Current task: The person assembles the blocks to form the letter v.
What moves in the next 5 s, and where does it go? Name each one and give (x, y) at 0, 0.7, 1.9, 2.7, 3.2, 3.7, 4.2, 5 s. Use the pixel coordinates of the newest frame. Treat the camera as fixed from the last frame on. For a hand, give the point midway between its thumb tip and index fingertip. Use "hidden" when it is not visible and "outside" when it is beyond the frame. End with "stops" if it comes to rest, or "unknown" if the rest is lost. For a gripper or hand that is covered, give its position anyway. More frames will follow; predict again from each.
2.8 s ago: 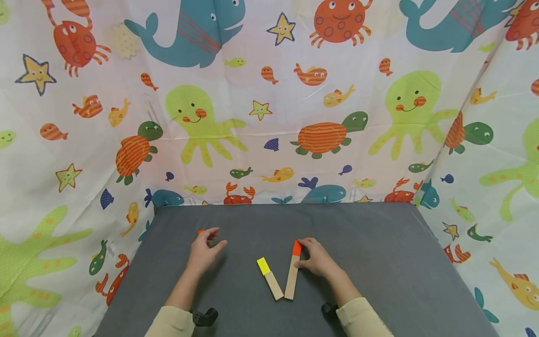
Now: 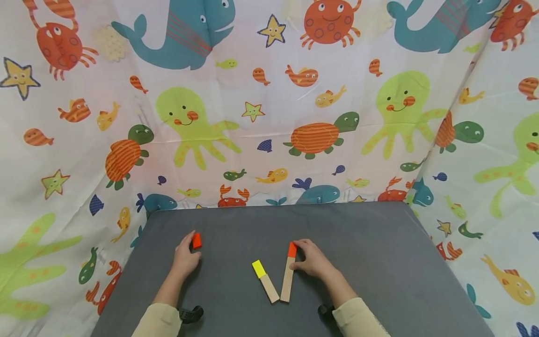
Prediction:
small orange block: (197, 241) (200, 245) (199, 245) (206, 243) (211, 242) (216, 240) (222, 244) (227, 245)
left hand: (199, 241) (203, 242) (205, 241) (211, 239) (216, 238) (222, 238) (228, 241) (233, 242)

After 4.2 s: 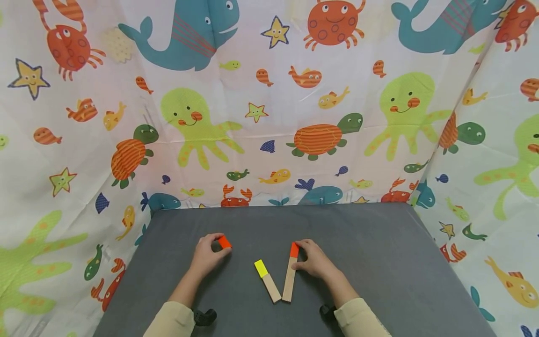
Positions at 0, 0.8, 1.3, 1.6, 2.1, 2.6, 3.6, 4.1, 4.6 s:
small orange block: (225, 243) (229, 245) (237, 245) (239, 245) (244, 246) (246, 248) (253, 250) stops
left hand: (230, 240) (236, 242) (242, 243) (245, 243) (249, 243) (252, 245) (259, 248) stops

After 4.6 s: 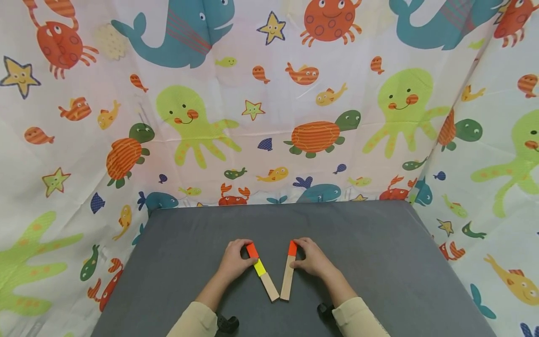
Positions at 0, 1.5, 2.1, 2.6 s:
left hand: (258, 249) (252, 245) (245, 244) unknown

